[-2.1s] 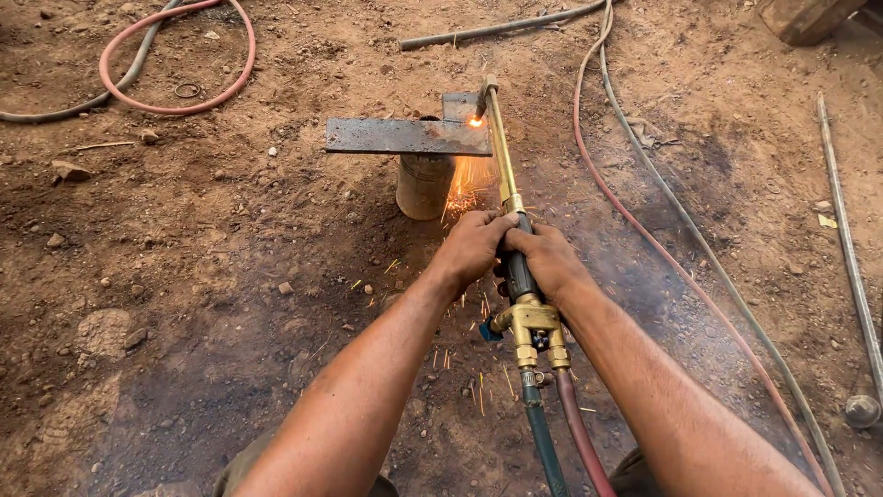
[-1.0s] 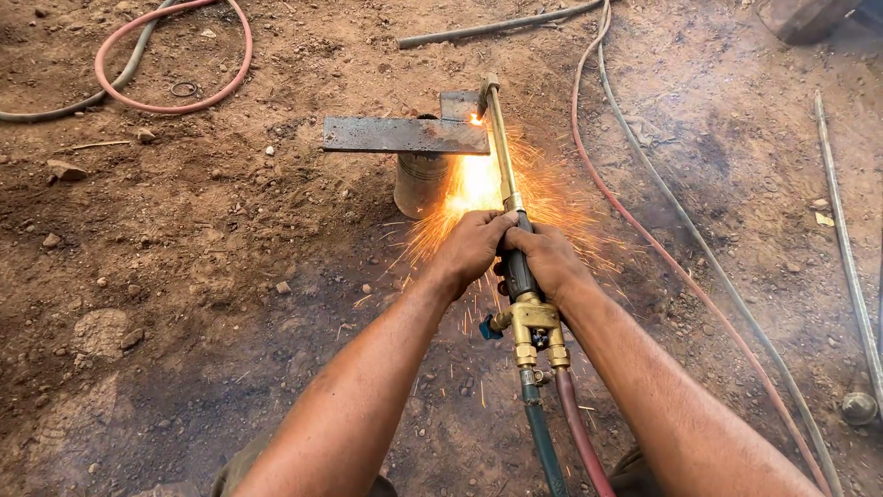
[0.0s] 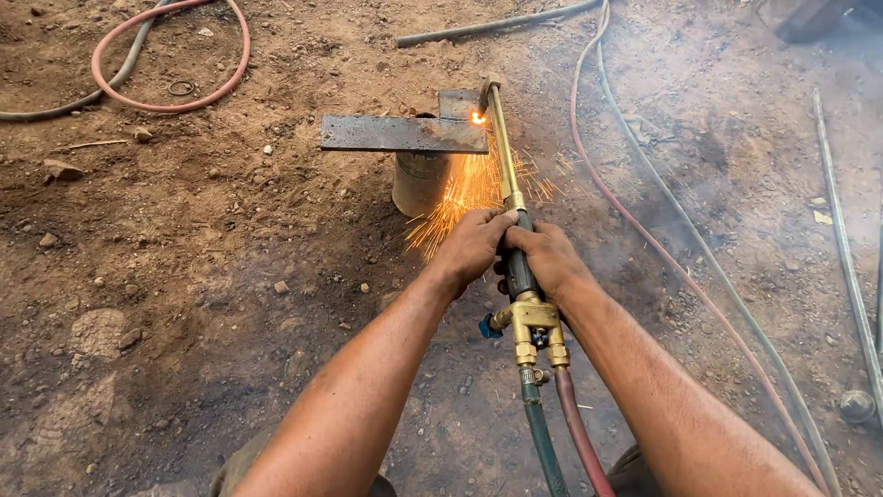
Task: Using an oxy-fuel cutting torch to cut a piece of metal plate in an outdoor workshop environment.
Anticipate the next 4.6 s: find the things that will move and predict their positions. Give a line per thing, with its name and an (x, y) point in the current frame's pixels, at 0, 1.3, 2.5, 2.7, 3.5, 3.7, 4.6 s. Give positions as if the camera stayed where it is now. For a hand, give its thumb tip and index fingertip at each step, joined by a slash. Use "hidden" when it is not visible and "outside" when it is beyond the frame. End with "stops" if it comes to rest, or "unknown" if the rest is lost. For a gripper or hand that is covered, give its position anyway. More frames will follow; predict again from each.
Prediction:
brass oxy-fuel cutting torch: (517, 228) (518, 227) (524, 223) (550, 218) (568, 216) (566, 218) (581, 215)
long flat steel plate: (403, 134) (403, 134) (403, 134) (403, 134) (385, 143) (397, 137) (412, 132)
left hand: (515, 213)/(519, 237) (516, 212)/(518, 238) (510, 202)/(518, 221) (443, 176)/(438, 194) (319, 184)/(319, 192) (373, 200)/(369, 208) (437, 184)/(431, 191)
right hand: (505, 236)/(500, 244) (505, 235)/(501, 240) (511, 232)/(508, 238) (533, 237)/(536, 237) (556, 240)/(554, 244) (554, 244)/(549, 245) (568, 240)/(560, 240)

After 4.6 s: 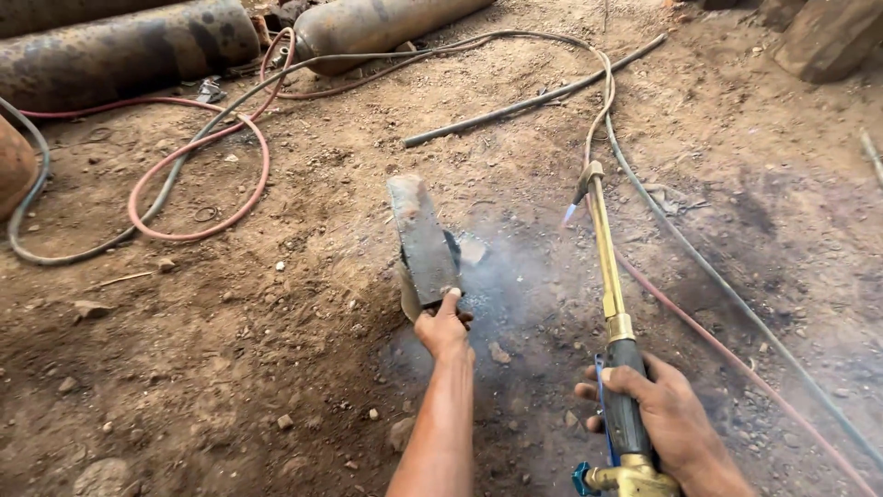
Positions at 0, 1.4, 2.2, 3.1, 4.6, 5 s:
brass oxy-fuel cutting torch: (621, 334) (493, 338) (500, 354) stops
left hand: (455, 291)/(449, 298) (519, 352)/(514, 357) (515, 364)/(515, 373) stops
right hand: (608, 371)/(600, 363) (483, 390)/(472, 363) (491, 386)/(485, 385) (490, 389)/(482, 389) (493, 394)/(484, 398) (494, 391)/(485, 397)

